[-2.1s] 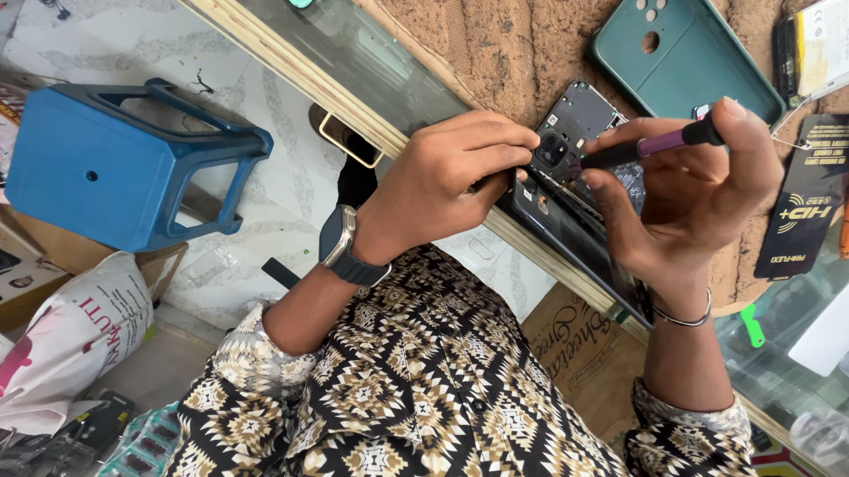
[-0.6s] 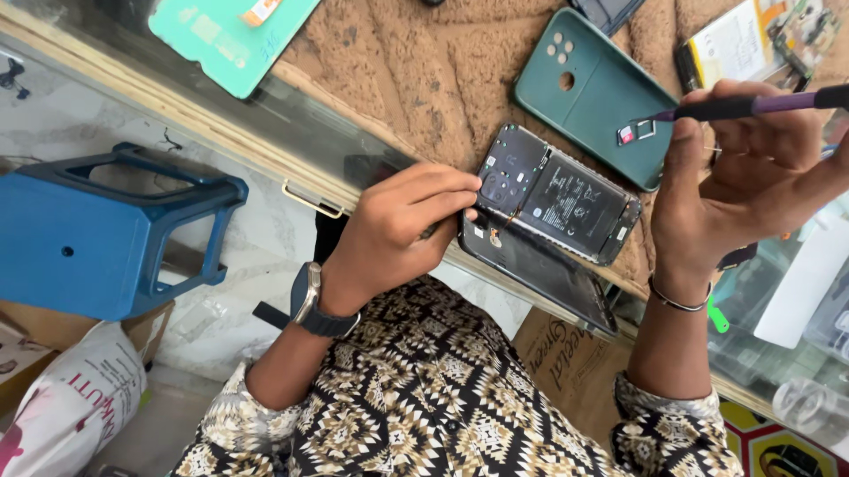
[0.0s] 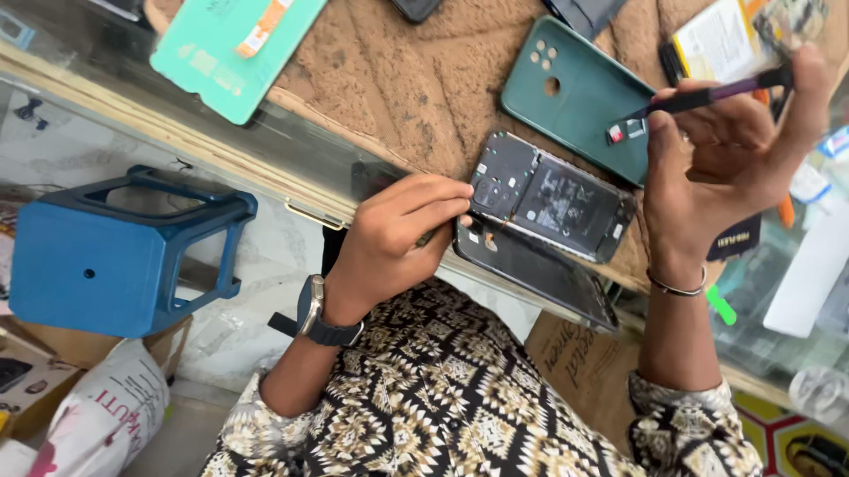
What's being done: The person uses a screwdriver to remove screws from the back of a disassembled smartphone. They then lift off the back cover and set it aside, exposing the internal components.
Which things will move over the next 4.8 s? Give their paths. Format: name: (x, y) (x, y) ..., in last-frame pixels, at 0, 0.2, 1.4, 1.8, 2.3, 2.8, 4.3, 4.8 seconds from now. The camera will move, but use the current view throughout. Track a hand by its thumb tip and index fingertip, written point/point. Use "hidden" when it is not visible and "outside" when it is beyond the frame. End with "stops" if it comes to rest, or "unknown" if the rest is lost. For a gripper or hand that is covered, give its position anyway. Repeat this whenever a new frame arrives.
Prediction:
purple and black screwdriver: (710, 95) (763, 102) (603, 160) (567, 177) (578, 161) (565, 154) (554, 149) (558, 146)
right hand: (684, 120)/(842, 96) (691, 123)/outside (560, 182)/(677, 140) (542, 184)/(625, 157) (552, 172)/(632, 133) (540, 170)/(614, 122) (515, 172)/(603, 111) (517, 179)/(606, 111)

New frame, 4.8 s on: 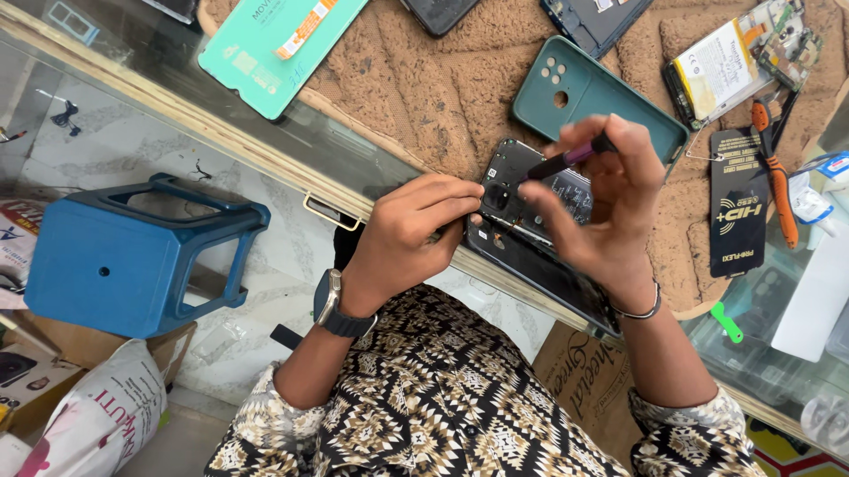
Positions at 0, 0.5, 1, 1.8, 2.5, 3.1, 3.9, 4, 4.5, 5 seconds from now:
purple and black screwdriver: (566, 159) (580, 149) (586, 143) (609, 154) (603, 157) (736, 120) (629, 178) (628, 174) stops
left hand: (469, 215)/(477, 199) (469, 215)/(477, 199) (465, 219)/(477, 202) (468, 217)/(479, 202) (468, 219)/(478, 204) (452, 223)/(467, 211) (456, 224)/(473, 209) stops
right hand: (526, 192)/(612, 125) (541, 177)/(636, 109) (539, 176)/(643, 103) (572, 178)/(678, 123) (573, 175)/(684, 127) (681, 137)/(839, 137) (594, 190)/(714, 148) (591, 190)/(707, 152) stops

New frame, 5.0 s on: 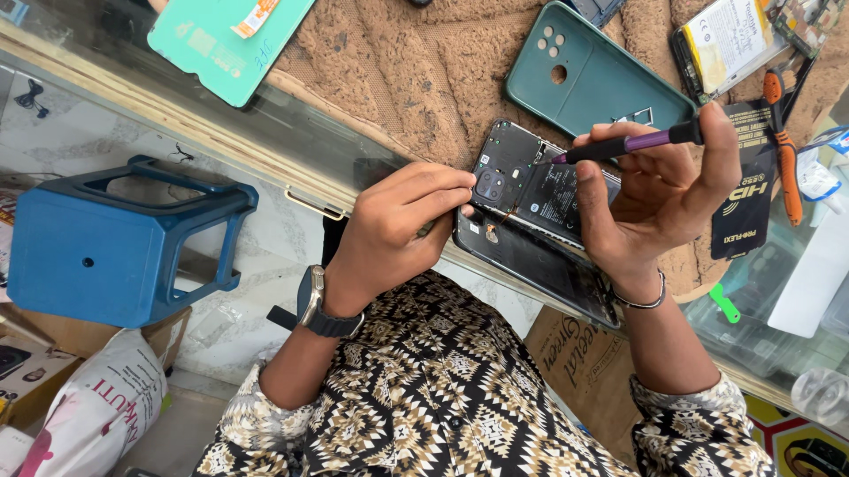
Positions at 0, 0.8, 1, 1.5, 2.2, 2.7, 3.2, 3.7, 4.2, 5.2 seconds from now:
purple and black screwdriver: (626, 144) (738, 108) (742, 127) (694, 103) (749, 114) (789, 112) (781, 131) (706, 113) (717, 100) (630, 122)
right hand: (588, 168)/(713, 126) (679, 126)/(846, 112) (670, 114)/(824, 103) (664, 109)/(819, 91) (695, 125)/outside (705, 119)/outside (682, 114)/(828, 92) (660, 135)/(810, 113) (671, 126)/(814, 98) (592, 140)/(713, 104)

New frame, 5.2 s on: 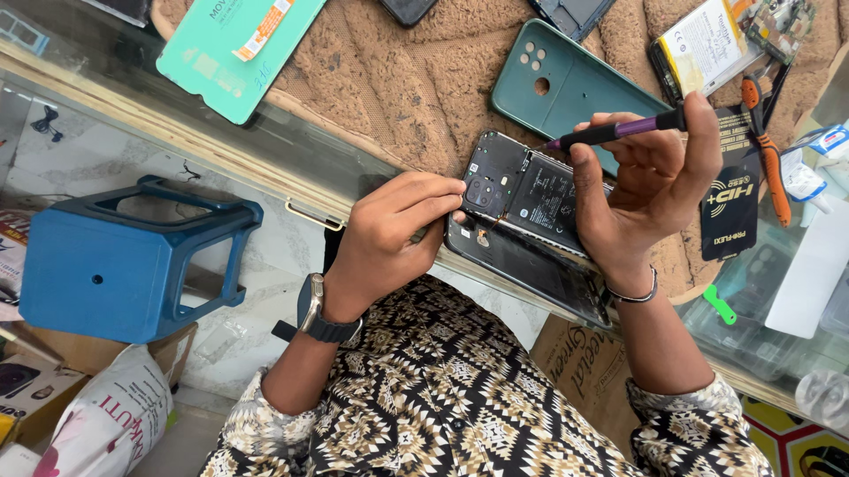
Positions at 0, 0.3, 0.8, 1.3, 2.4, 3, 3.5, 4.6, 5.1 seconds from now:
purple and black screwdriver: (617, 130) (625, 130) (622, 127) (617, 126) (707, 121) (597, 167) (588, 164) (677, 98) (670, 106)
right hand: (582, 149)/(694, 110) (590, 147)/(709, 111) (588, 146)/(702, 108) (587, 146)/(702, 106) (667, 133)/(823, 128) (569, 181)/(675, 141) (563, 180)/(660, 134) (667, 118)/(799, 97) (661, 122)/(794, 94)

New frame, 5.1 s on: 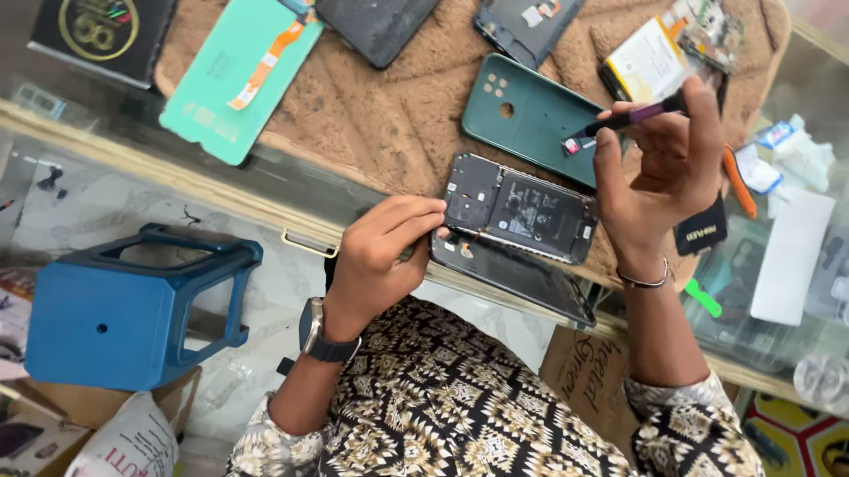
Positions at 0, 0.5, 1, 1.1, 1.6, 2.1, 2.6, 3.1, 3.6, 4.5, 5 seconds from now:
purple and black screwdriver: (630, 118) (621, 131) (578, 172) (562, 182) (536, 193) (544, 191) (688, 193) (624, 131) (709, 133) (593, 165) (537, 173)
right hand: (626, 132)/(736, 98) (609, 142)/(700, 106) (555, 191)/(648, 137) (542, 202)/(623, 139) (524, 210)/(582, 148) (529, 210)/(598, 146) (631, 180)/(778, 172) (616, 142)/(729, 117) (677, 140)/(818, 133) (570, 179)/(666, 143) (525, 189)/(603, 139)

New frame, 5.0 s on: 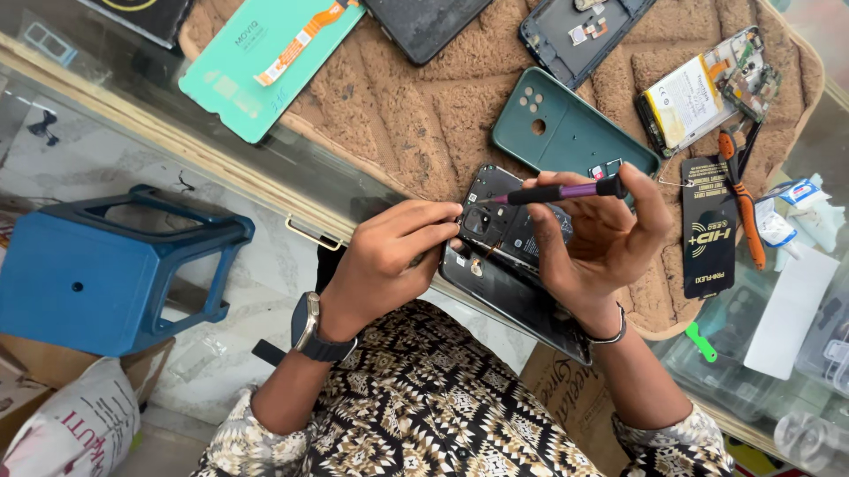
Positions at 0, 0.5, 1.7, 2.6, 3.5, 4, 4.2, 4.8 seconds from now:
purple and black screwdriver: (554, 193) (586, 165) (558, 167) (525, 146) (539, 142) (544, 183) (552, 203) (574, 212)
left hand: (444, 243)/(455, 224) (449, 242)/(459, 226) (450, 238)/(463, 223) (450, 231)/(462, 216) (446, 242)/(461, 224) (448, 293)/(463, 261) (453, 303)/(465, 268) (439, 275)/(458, 245)
right hand: (538, 208)/(628, 170) (561, 179)/(663, 149) (526, 185)/(609, 145) (517, 160)/(556, 106) (510, 162)/(570, 106) (517, 207)/(592, 144) (522, 221)/(604, 172) (550, 233)/(655, 181)

